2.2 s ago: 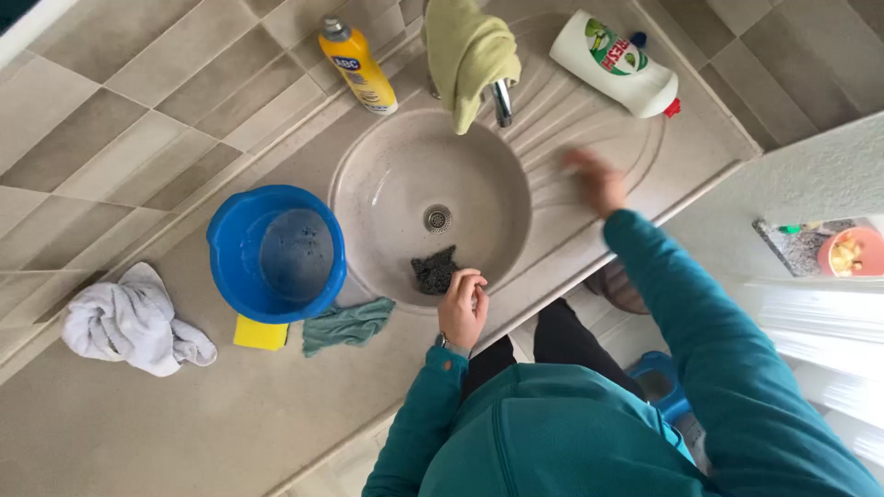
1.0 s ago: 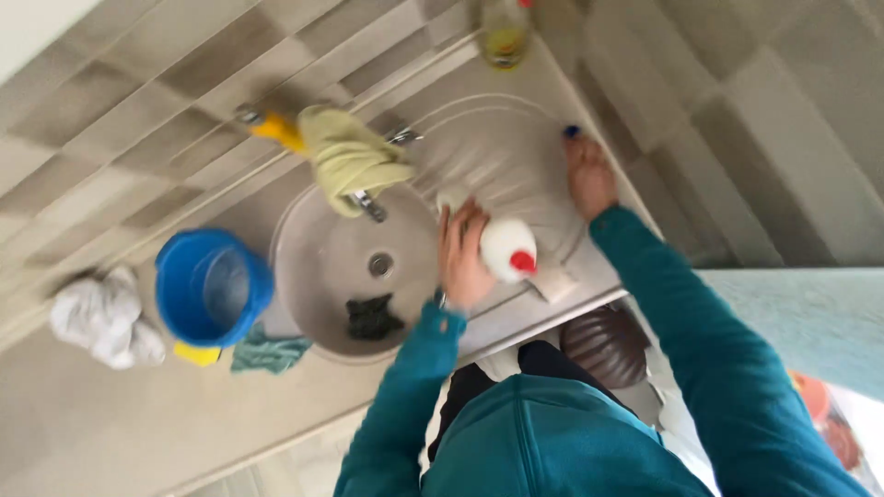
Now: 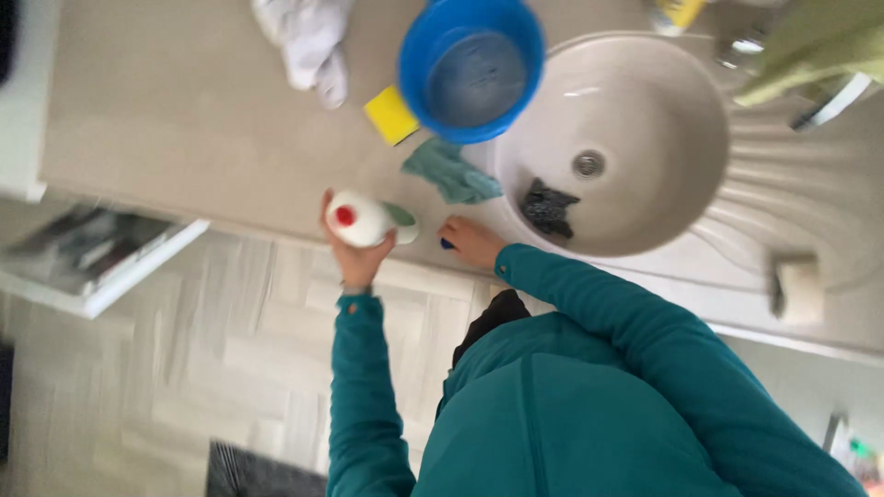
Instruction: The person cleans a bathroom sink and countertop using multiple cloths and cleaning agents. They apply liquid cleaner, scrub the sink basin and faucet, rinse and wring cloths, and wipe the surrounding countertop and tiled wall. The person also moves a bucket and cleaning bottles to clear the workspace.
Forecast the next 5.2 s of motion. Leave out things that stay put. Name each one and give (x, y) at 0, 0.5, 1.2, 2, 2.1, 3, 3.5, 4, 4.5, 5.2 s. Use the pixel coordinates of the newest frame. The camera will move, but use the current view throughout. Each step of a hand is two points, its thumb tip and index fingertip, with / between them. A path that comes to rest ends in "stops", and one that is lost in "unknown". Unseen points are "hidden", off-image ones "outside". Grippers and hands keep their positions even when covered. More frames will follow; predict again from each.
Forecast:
left hand: (398, 232)/(333, 195) (395, 255)/(320, 231) (719, 290)/(734, 288) (722, 225)/(751, 207) (728, 230)/(752, 218) (756, 250)/(775, 243) (784, 248)/(807, 241) (770, 265)/(789, 260) (714, 242)/(726, 235) (683, 230)/(686, 223)
right hand: (452, 251)/(441, 235) (759, 268)/(773, 254) outside (815, 130)/(799, 107) outside (859, 86)/(874, 56) (769, 105)/(769, 81) outside (866, 178)/(859, 165) (761, 178)/(756, 155)

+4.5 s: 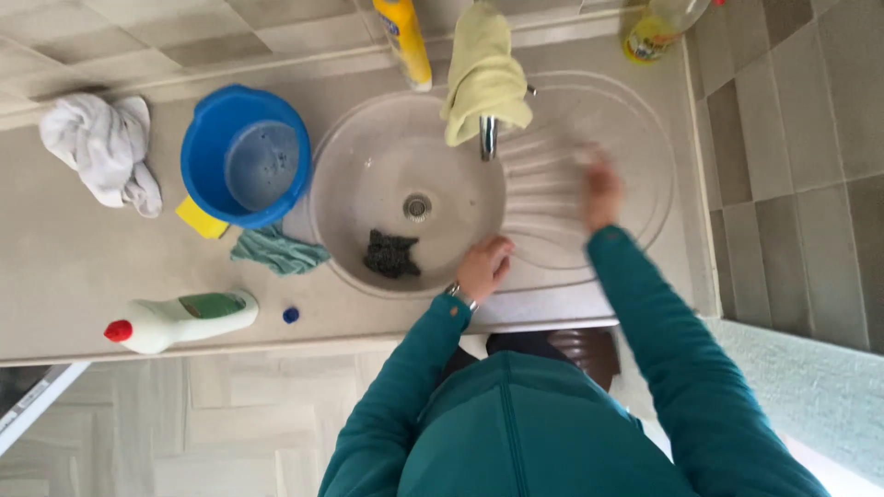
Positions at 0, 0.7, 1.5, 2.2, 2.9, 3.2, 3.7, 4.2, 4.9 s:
beige sponge cloth: hidden hidden hidden (433, 274) (558, 270) (576, 265) (576, 277) stops
yellow ABC cleaner bottle: (403, 39) (403, 39) (403, 39) (403, 39) (403, 39) (391, 51) (458, 261) (528, 236) (550, 151)
left hand: (507, 260)/(513, 252) (478, 257)/(477, 250) (445, 283)/(445, 274) (397, 282)/(396, 270) (409, 105)/(370, 66) (421, 55)/(391, 28) (474, 280)/(468, 247) (565, 251)/(571, 253) (587, 200)/(579, 191)
right hand: (613, 173)/(602, 165) (512, 200)/(500, 184) (570, 272)/(570, 258) (425, 288)/(419, 274) (558, 286)/(556, 263) (583, 276)/(578, 257) (509, 272)/(514, 240) (600, 278)/(591, 272) (605, 216)/(610, 216)

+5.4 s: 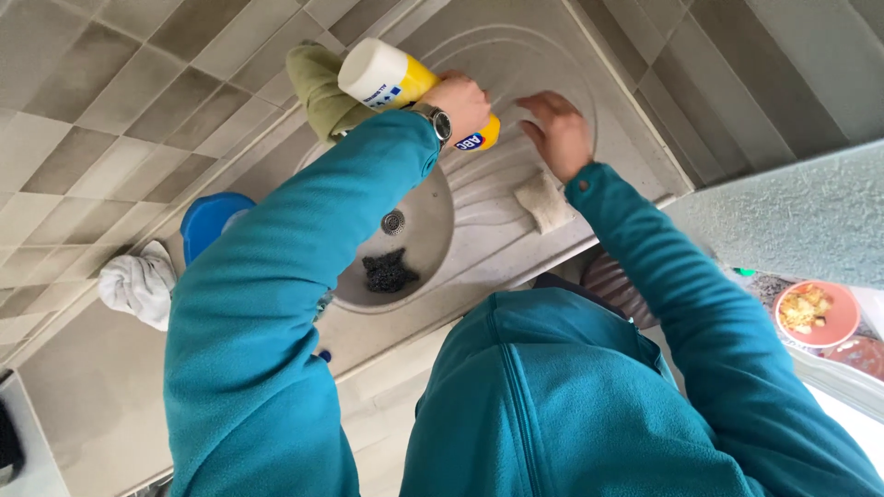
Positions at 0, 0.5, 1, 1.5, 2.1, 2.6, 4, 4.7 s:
beige sponge cloth: (544, 203) (531, 187) (534, 172) (467, 179) (469, 183) hidden (475, 218) (593, 67)
yellow ABC cleaner bottle: (420, 94) (427, 91) (431, 152) (384, 257) (323, 283) (251, 193) (228, 141) (228, 141)
left hand: (456, 118)/(463, 116) (504, 152)/(465, 113) (490, 176)/(452, 134) (415, 265)/(379, 257) (360, 278)/(329, 275) (282, 181)/(247, 180) (415, 234)/(395, 213) (448, 247)/(448, 235)
right hand: (519, 122)/(516, 103) (521, 182)/(534, 170) (531, 146)/(519, 149) (461, 181)/(453, 177) (462, 190)/(450, 188) (433, 153)/(417, 132) (482, 229)/(460, 230) (582, 100)/(569, 74)

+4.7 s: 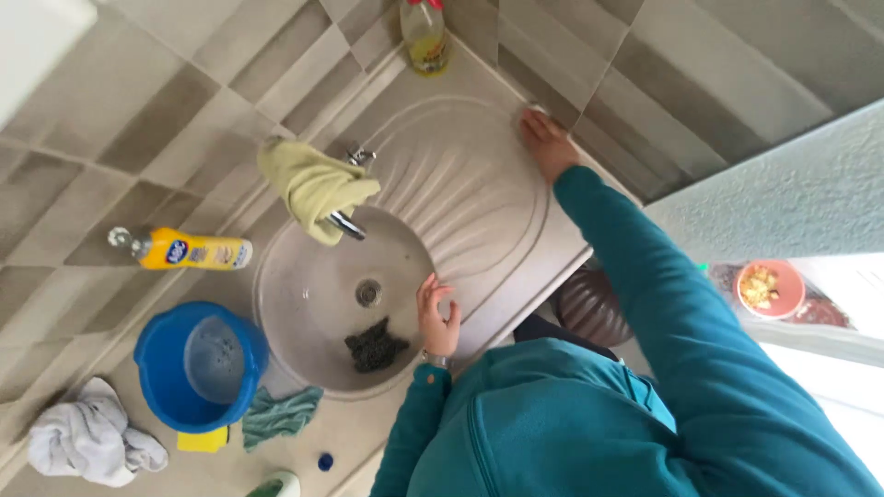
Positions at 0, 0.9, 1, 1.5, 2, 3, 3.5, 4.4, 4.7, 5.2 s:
beige sponge cloth: (535, 116) (502, 89) (496, 86) (537, 134) (479, 117) (378, 88) (461, 74) hidden hidden (441, 221)
clear spray bottle with red and white trigger: (424, 36) (424, 36) (424, 36) (413, 41) (468, 273) (470, 278) (475, 286) (429, 330) (414, 343) (330, 454)
left hand: (452, 302)/(450, 290) (456, 106)/(430, 78) (446, 67)/(407, 43) (446, 39)/(398, 26) (493, 259)/(440, 241) (491, 267)/(440, 252) (497, 280)/(442, 255) (448, 329)/(388, 311) (436, 339)/(378, 318) (356, 446)/(298, 446)
right hand: (534, 144)/(518, 125) (503, 114)/(493, 91) (497, 118)/(489, 91) (518, 182)/(530, 136) (422, 84)/(433, 44) (397, 96)/(372, 90) (468, 100)/(456, 71) (423, 138)/(427, 101) (437, 246)/(410, 218) (452, 271)/(438, 228)

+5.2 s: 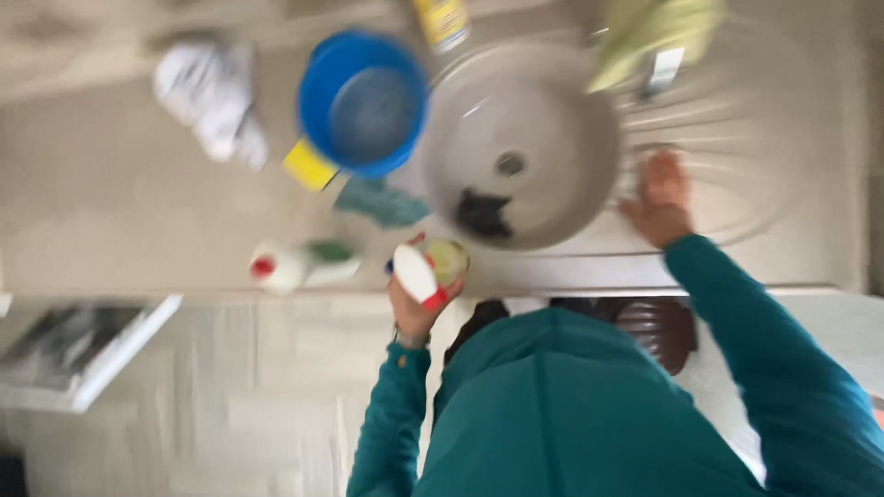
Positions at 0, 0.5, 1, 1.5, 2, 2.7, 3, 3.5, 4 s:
beige sponge cloth: (658, 155) (641, 180) (756, 158) (761, 198) (766, 238) (648, 246) (598, 250) (530, 254) hidden
clear spray bottle with red and white trigger: (431, 268) (403, 256) (375, 233) (372, 226) stops
left hand: (467, 280)/(421, 241) (425, 270)/(388, 247) (405, 242)/(355, 221) (446, 293)/(426, 281) (512, 277)/(524, 277) (445, 282)/(449, 281) (462, 284)/(469, 274) (508, 264)/(509, 245) (508, 236)/(504, 212)
right hand: (619, 207)/(647, 159) (601, 214)/(648, 183) (726, 190)/(749, 156) (712, 260)/(697, 240) (729, 245)/(746, 230) (546, 261)/(542, 253) (630, 148)/(618, 146) (539, 250)/(535, 243) (547, 62)/(551, 58)

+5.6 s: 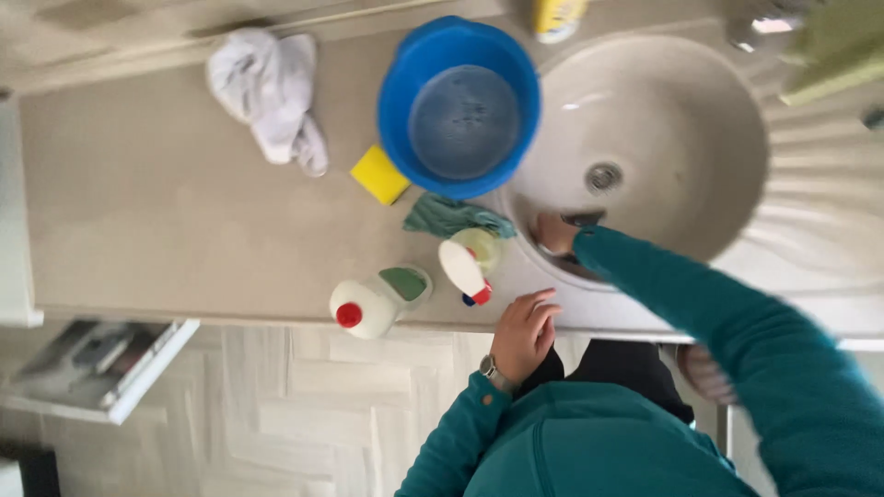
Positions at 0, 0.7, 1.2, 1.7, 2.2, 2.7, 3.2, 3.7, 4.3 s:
beige sponge cloth: (544, 240) (532, 234) (601, 280) (729, 248) outside outside hidden hidden hidden
dark steel wool scourer: (586, 221) (650, 232) stops
left hand: (549, 321)/(560, 311) (547, 296)/(558, 284) (595, 312)/(602, 314) (626, 322)/(639, 322) (774, 322)/(784, 323) (782, 322)/(790, 319) outside (802, 297)/(822, 290) (837, 294)/(844, 285)
right hand: (532, 228)/(543, 231) (532, 245)/(529, 226) (587, 270)/(599, 265) (738, 269)/(721, 247) outside outside outside outside outside

